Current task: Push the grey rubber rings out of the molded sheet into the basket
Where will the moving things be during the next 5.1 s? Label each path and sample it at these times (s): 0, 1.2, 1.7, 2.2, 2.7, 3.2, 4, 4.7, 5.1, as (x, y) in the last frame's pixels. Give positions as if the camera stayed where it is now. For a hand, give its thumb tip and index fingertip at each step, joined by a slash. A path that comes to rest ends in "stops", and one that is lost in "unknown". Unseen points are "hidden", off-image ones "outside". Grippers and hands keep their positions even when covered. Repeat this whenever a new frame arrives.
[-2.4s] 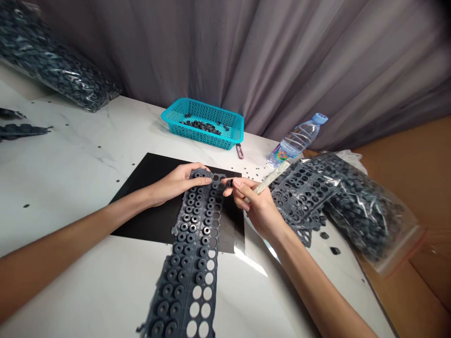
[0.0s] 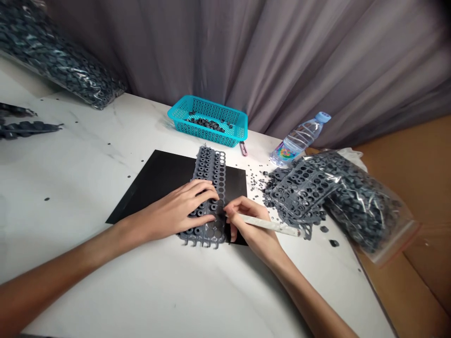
white pen-shaped craft knife: (262, 223) (253, 228) (259, 223) (258, 223) (261, 234) (290, 214) (263, 249) (308, 217) (262, 221)
grey rubber ring: hidden hidden (209, 185) (217, 201) (229, 201) hidden hidden hidden hidden
grey rubber ring: hidden hidden hidden hidden hidden hidden (222, 228) (255, 194) (255, 194)
left hand: (212, 217)/(218, 202) (212, 210)/(215, 213) (211, 186)/(210, 185) (215, 199)/(222, 198) (221, 207)/(220, 201) (213, 204)/(219, 202) (213, 209)/(216, 208) stops
right hand: (226, 209)/(228, 214) (222, 212)/(223, 216) (229, 203)/(229, 206) (229, 201)/(230, 207) (237, 202)/(234, 203) (279, 195)/(273, 197) (223, 232)/(218, 227) (282, 190)/(274, 185) (228, 210)/(231, 211)

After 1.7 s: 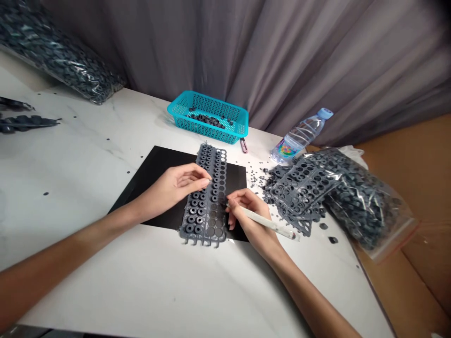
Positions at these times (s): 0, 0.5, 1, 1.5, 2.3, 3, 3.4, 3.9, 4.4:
white pen-shaped craft knife: (259, 219) (258, 219) (261, 230) (290, 210) (263, 244) (308, 213) (262, 217) (255, 216) (254, 217)
grey rubber ring: (209, 181) (217, 197) (229, 197) hidden hidden hidden hidden hidden hidden
grey rubber ring: hidden hidden hidden hidden (222, 223) (256, 190) stops
left hand: (211, 182)/(211, 180) (215, 194)/(222, 194) (221, 203)/(220, 197) (213, 200)/(219, 198) (213, 205)/(216, 204) (212, 205)/(217, 204) (212, 204)/(216, 204) stops
right hand: (229, 199)/(229, 202) (229, 197)/(230, 203) (237, 198)/(234, 198) (279, 191)/(273, 193) (223, 227)/(218, 223) (282, 186)/(274, 182) (228, 205)/(231, 207) (223, 207)/(226, 207) (225, 210)/(224, 208)

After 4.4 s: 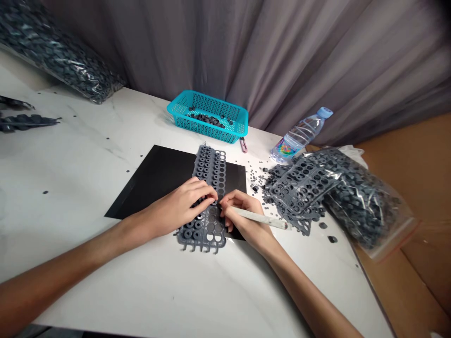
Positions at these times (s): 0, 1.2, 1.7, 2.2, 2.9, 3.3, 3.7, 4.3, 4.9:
grey rubber ring: hidden (215, 187) (220, 202) (224, 208) (223, 202) (223, 203) (219, 195) hidden hidden
left hand: (213, 200)/(216, 202) (214, 189)/(216, 189) (219, 197)/(226, 199) (224, 203)/(231, 207) (222, 197)/(231, 204) (222, 200)/(232, 204) (217, 191)/(224, 190) (217, 114)/(219, 111) (211, 205)/(218, 201)
right hand: (224, 209)/(223, 207) (228, 205)/(227, 206) (229, 201)/(228, 204) (229, 200)/(228, 203) (229, 201)/(228, 205) (227, 201)/(228, 205) (228, 203)/(228, 206) (230, 204)/(228, 205) (224, 201)/(225, 206)

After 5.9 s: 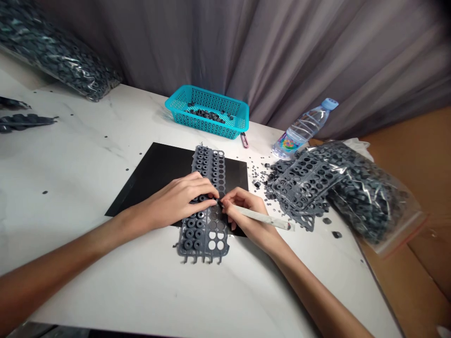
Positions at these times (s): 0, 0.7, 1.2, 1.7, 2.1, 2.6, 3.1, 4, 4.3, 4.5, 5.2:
grey rubber ring: (218, 200) (207, 172) (214, 189) (217, 191) (215, 183) hidden hidden hidden hidden hidden hidden
left hand: (216, 203)/(219, 199) (206, 167)/(208, 168) (214, 183)/(219, 186) (215, 184)/(221, 189) (215, 173)/(220, 178) (227, 131)/(232, 131) (212, 201)/(217, 195) (215, 203)/(216, 199) (212, 198)/(215, 202) (214, 198)/(217, 202) (217, 201)/(220, 200)
right hand: (225, 204)/(225, 207) (230, 195)/(232, 202) (228, 195)/(230, 202) (227, 195)/(229, 203) (227, 196)/(228, 203) (227, 195)/(227, 202) (229, 199)/(227, 204) (224, 205)/(226, 206) (225, 208)/(228, 213) (224, 207)/(228, 212) (229, 200)/(230, 202)

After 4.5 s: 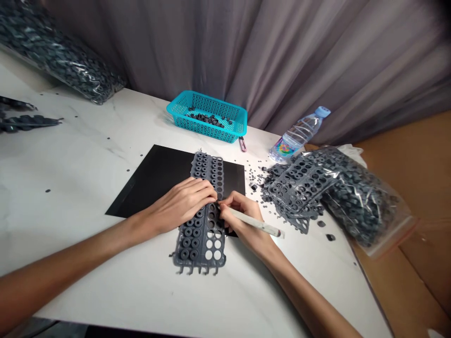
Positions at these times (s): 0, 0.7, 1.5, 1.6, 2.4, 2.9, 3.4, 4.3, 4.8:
grey molded rubber sheet: (204, 205) (204, 205) (203, 205) (203, 205) (206, 204) (209, 207) (208, 212) stops
white pen-shaped craft knife: (249, 220) (255, 216) (253, 219) (253, 218) (260, 220) (260, 221) (257, 218) (259, 222) (253, 232)
left hand: (211, 199)/(214, 203) (214, 202)/(217, 201) (213, 202)/(216, 202) (212, 201)/(215, 202) (217, 200)/(217, 200) (215, 205)/(220, 203) (214, 202)/(220, 202) (208, 215)/(209, 215) (210, 214)/(209, 209)
right hand: (221, 208)/(224, 213) (225, 201)/(227, 203) (224, 205)/(223, 208) (223, 205)/(223, 208) (230, 197)/(229, 201) (229, 204)/(229, 208) (225, 204)/(227, 207) (228, 205)/(228, 209) (229, 206)/(222, 207)

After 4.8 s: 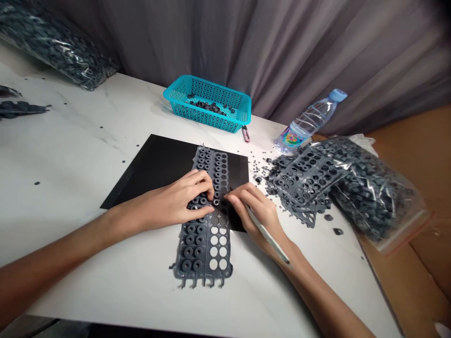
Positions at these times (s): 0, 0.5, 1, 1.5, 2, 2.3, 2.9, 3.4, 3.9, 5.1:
white pen-shaped craft knife: (259, 227) (244, 235) (254, 238) (243, 239) (253, 234) (241, 233) (251, 223) (257, 220) (260, 217) (271, 219)
grey rubber ring: (216, 202) (216, 202) (216, 202) (216, 202) (216, 202) (217, 202) hidden hidden hidden (245, 176)
left hand: (212, 208)/(211, 202) (209, 204)/(212, 205) (208, 209)/(207, 209) (209, 207)/(208, 207) (209, 207)/(209, 205) (210, 206)/(209, 204) (219, 210)/(211, 203) (222, 208)/(217, 205) (219, 202)/(217, 205) (221, 202)/(216, 207)
right hand: (232, 199)/(225, 200) (219, 208)/(219, 206) (222, 209)/(223, 212) (219, 210)/(217, 211) (229, 204)/(226, 204) (218, 207)/(217, 203) (232, 192)/(234, 198) (225, 197)/(230, 201) (238, 186)/(241, 192) (235, 201)/(235, 203)

